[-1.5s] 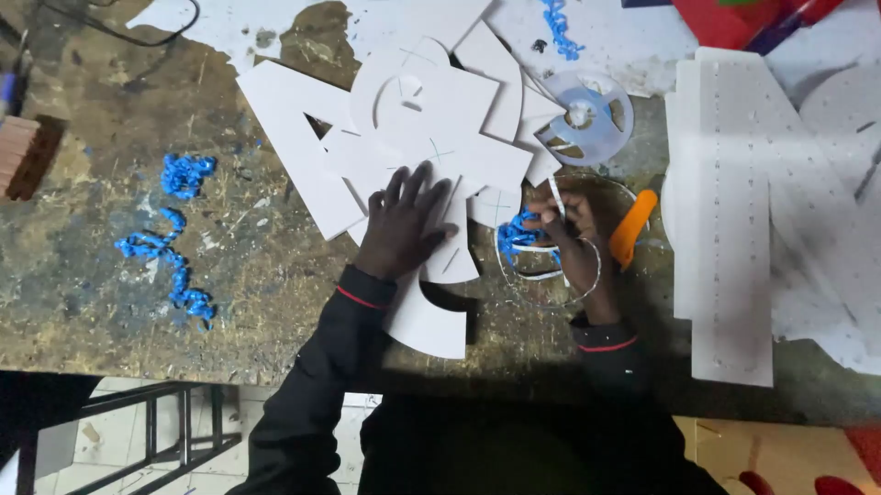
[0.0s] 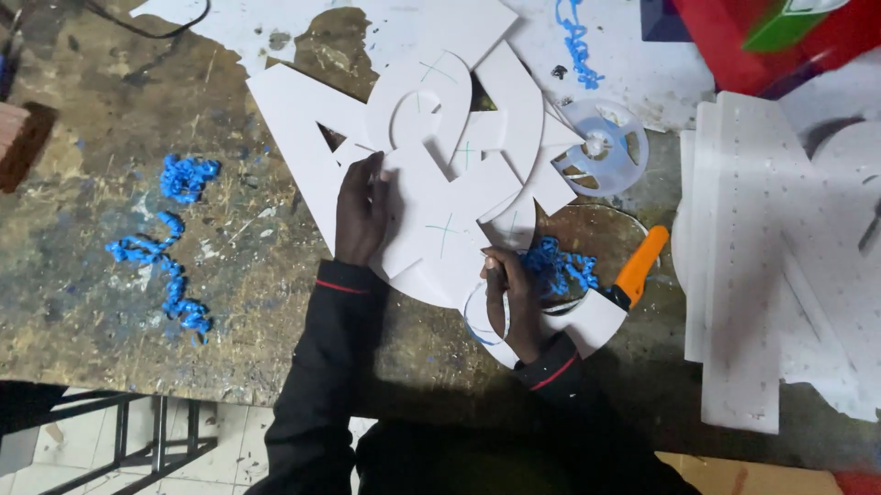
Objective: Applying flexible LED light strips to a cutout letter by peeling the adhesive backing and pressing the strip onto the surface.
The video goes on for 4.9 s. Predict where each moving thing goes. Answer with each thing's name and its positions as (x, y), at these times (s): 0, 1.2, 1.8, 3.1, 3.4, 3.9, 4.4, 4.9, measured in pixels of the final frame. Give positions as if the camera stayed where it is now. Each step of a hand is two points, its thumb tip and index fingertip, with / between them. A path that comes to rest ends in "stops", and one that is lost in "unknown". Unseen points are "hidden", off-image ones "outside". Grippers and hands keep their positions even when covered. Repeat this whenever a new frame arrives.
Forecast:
white cutout letter t: (465, 250) (495, 217) (497, 217) (500, 217) (500, 218) (503, 215) (502, 214) (466, 215)
white flexible LED strip: (490, 286) (500, 236) (498, 234) (499, 254) (500, 262) (496, 262) (495, 262) (475, 211)
curly blue adhesive backing: (557, 268) (557, 268) (557, 268) (557, 268) (557, 268) (557, 268) (557, 268) (575, 246)
orange utility knife: (639, 268) (639, 268) (639, 268) (639, 268) (639, 268) (639, 268) (639, 268) (635, 205)
left hand: (382, 172)/(380, 152) (440, 185)/(440, 168) (438, 171)/(442, 168) (443, 171)/(439, 170) (443, 174)/(439, 171) (443, 174)/(441, 173) (461, 192)/(440, 167) (368, 182)/(334, 165)
right hand: (492, 265)/(484, 253) (467, 196)/(460, 208) (467, 197)/(460, 207) (476, 222)/(472, 186) (480, 230)/(465, 208) (483, 235)/(466, 210) (484, 239)/(466, 212) (612, 291)/(603, 225)

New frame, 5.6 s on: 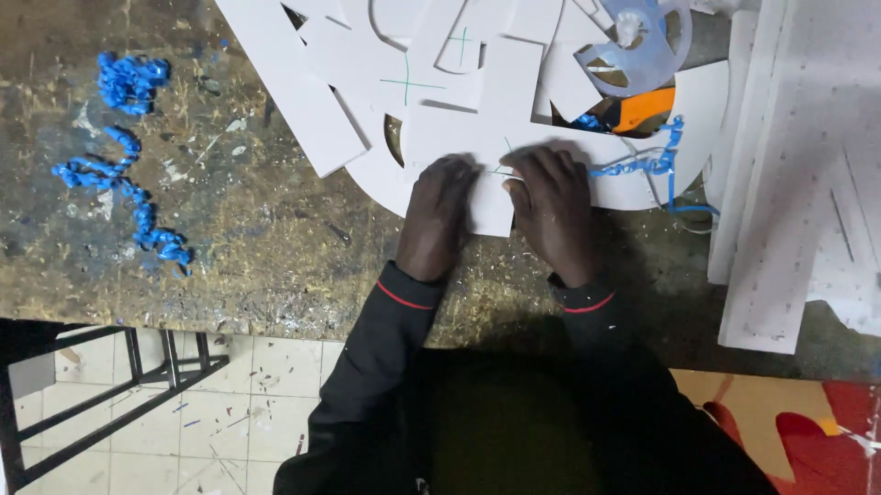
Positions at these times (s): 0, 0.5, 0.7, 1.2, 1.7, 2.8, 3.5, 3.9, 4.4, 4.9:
white cutout letter t: (540, 159) (549, 161) (547, 159) (546, 159) (554, 160) (554, 162) (536, 147) (474, 104) (481, 108) (483, 104)
white flexible LED strip: (551, 173) (544, 194) (545, 191) (529, 199) (579, 175) (564, 179) (559, 179) (521, 163) (511, 201) (510, 203)
curly blue adhesive backing: (650, 164) (650, 164) (650, 164) (650, 164) (659, 193) (675, 191) (660, 190) (583, 96) stops
left hand: (476, 200)/(478, 169) (475, 195)/(482, 174) (482, 176)/(481, 170) (481, 176)/(483, 171) (488, 174)/(483, 172) (463, 177)/(480, 166) (465, 207)/(477, 143) (458, 199)/(437, 167) (461, 175)/(458, 167) (454, 174)/(455, 172)
right hand: (504, 183)/(499, 161) (514, 192)/(498, 182) (519, 187)/(500, 174) (517, 191)/(504, 175) (691, 152)/(704, 146) (547, 204)/(535, 176) (542, 201)/(516, 183) (528, 177)/(500, 159) (491, 206)/(475, 192) (497, 203)/(471, 186)

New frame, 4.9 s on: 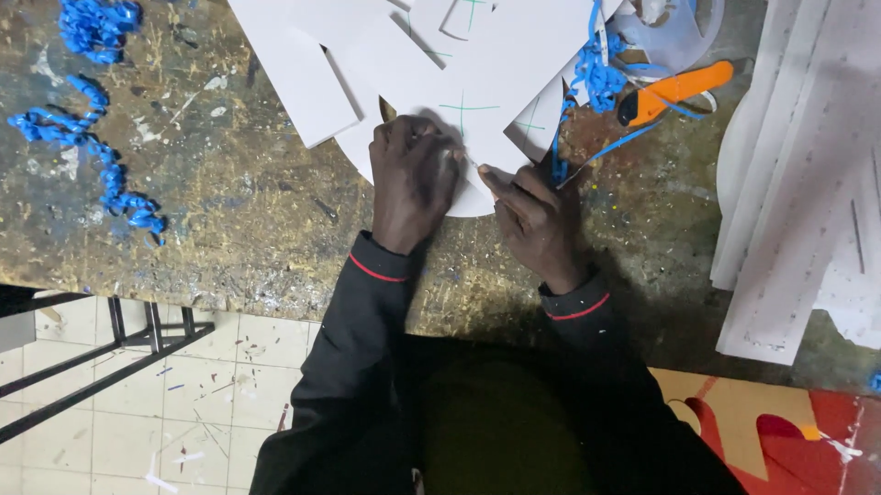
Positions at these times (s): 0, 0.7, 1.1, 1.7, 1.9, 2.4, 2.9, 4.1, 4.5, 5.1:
white cutout letter t: (490, 77) (488, 73) (486, 73) (492, 80) (492, 80) (514, 82) (514, 85) (499, 106) (534, 91) (507, 88)
white flexible LED strip: (512, 190) (511, 182) (509, 181) (522, 193) (522, 191) (517, 184) (520, 181) (441, 203) (452, 192) (473, 175)
curly blue adhesive backing: (597, 73) (597, 73) (597, 73) (597, 73) (597, 73) (597, 73) (597, 73) (596, 133) (641, 214) (618, 185)
left hand: (453, 154)/(454, 151) (460, 146)/(454, 149) (459, 142)/(455, 144) (495, 211)/(497, 176) (488, 211)/(496, 178) (468, 196)/(484, 186) (506, 198)/(493, 190) (417, 180)/(404, 153) (374, 78)/(360, 29) (397, 59)/(393, 32)
right hand: (498, 189)/(471, 169) (504, 186)/(471, 161) (505, 191)/(476, 164) (515, 202)/(507, 187) (521, 193)/(512, 187) (507, 194)/(497, 185) (503, 186)/(500, 172) (440, 198)/(433, 177) (492, 248)/(481, 215) (617, 236)/(630, 176)

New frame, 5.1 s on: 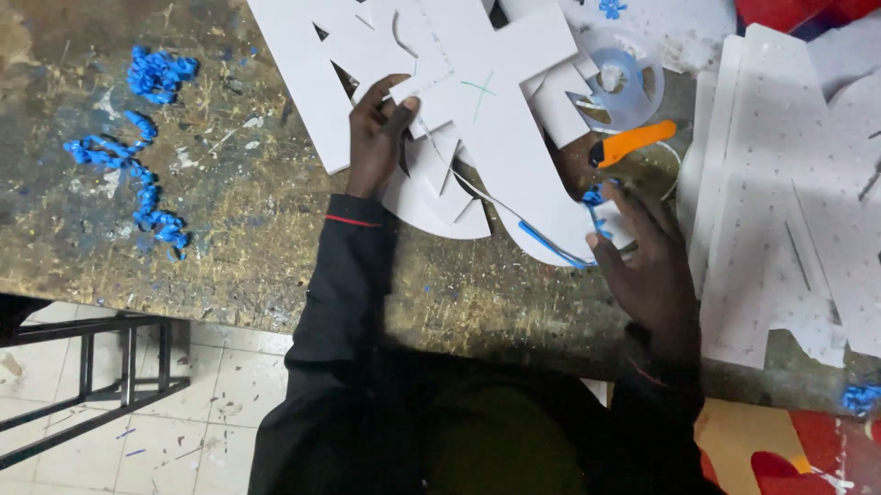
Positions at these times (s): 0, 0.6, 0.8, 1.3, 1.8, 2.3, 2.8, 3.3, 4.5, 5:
white cutout letter t: (501, 124) (507, 136) (507, 144) (508, 144) (502, 140) (498, 139) (498, 137) (497, 136) (496, 149) (515, 154)
white flexible LED strip: (475, 188) (456, 153) (466, 148) (465, 140) (456, 138) (457, 139) (457, 136) (462, 132) (478, 122) (493, 136)
left hand: (413, 99)/(410, 79) (440, 123)/(432, 86) (442, 133)/(439, 105) (441, 147)/(447, 143) (438, 141)/(441, 133) (437, 142)/(440, 134) (437, 141)/(442, 133) (443, 143)/(438, 137) (462, 133)/(438, 112) (471, 135)/(470, 134)
right hand: (598, 235)/(605, 187) (445, 157)/(446, 150) (457, 143)/(454, 142) (462, 144)/(455, 140) (452, 131)/(455, 137) (455, 143)/(455, 136) (452, 139)/(453, 134) (462, 134)/(457, 130) (473, 130)/(474, 116) (495, 139)/(487, 134)

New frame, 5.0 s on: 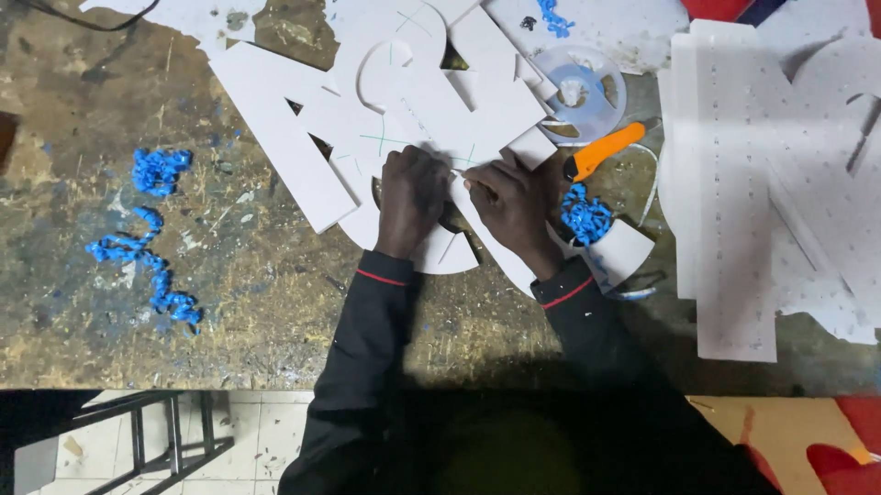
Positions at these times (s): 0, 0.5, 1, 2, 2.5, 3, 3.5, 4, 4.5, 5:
white cutout letter t: (489, 188) (485, 182) (486, 182) (485, 193) (476, 155) (445, 137) (445, 125) stops
white flexible LED strip: (465, 176) (459, 178) (459, 179) (464, 199) (464, 170) (466, 175) (452, 154) (445, 159) stops
curly blue adhesive backing: (585, 216) (585, 216) (585, 216) (585, 216) (585, 216) (570, 227) (559, 184) stops
left hand: (447, 176)/(446, 175) (443, 173)/(446, 168) (447, 169)/(447, 167) (456, 166)/(410, 141) (450, 120)/(404, 82) (397, 97)/(366, 81) (416, 137)/(419, 131) (415, 135)/(418, 130) (411, 137)/(418, 126) (433, 135)/(417, 125)
right hand: (464, 180)/(456, 177) (458, 186)/(454, 187) (463, 192)/(452, 186) (467, 222)/(457, 200) (480, 201)/(463, 176) (578, 247)/(569, 219) (458, 164)/(449, 143) (460, 175)/(445, 168) (470, 187)/(444, 167) (469, 185)/(442, 167)

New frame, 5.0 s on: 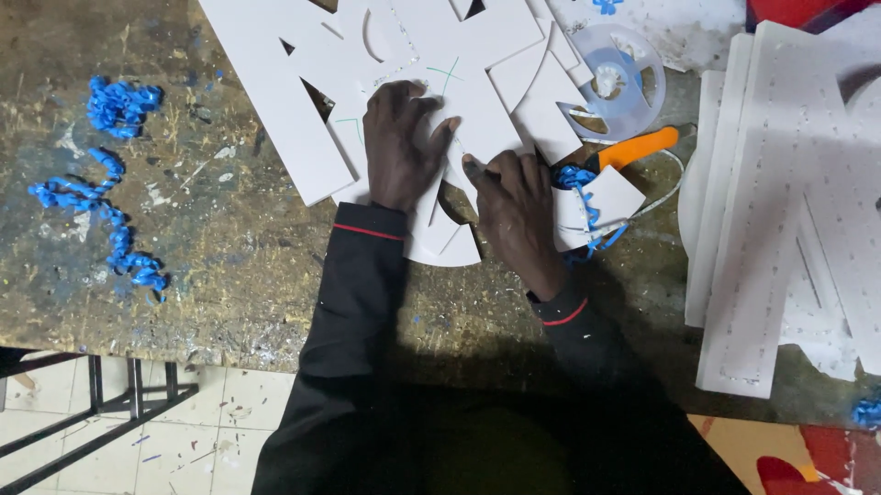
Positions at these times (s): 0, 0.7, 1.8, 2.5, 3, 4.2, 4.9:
white flexible LED strip: (464, 154) (481, 155) (486, 91) (467, 141) (470, 147) (467, 150) (465, 153)
left hand: (456, 118)/(439, 104) (435, 112)/(408, 73) (425, 99)/(422, 84) (434, 87)/(429, 90) (434, 80)/(427, 88) stops
right hand: (489, 182)/(463, 158) (508, 171)/(492, 158) (525, 132)/(495, 103) (503, 180)/(474, 155) (505, 184)/(477, 161) (509, 183)/(472, 161) (500, 180)/(466, 161)

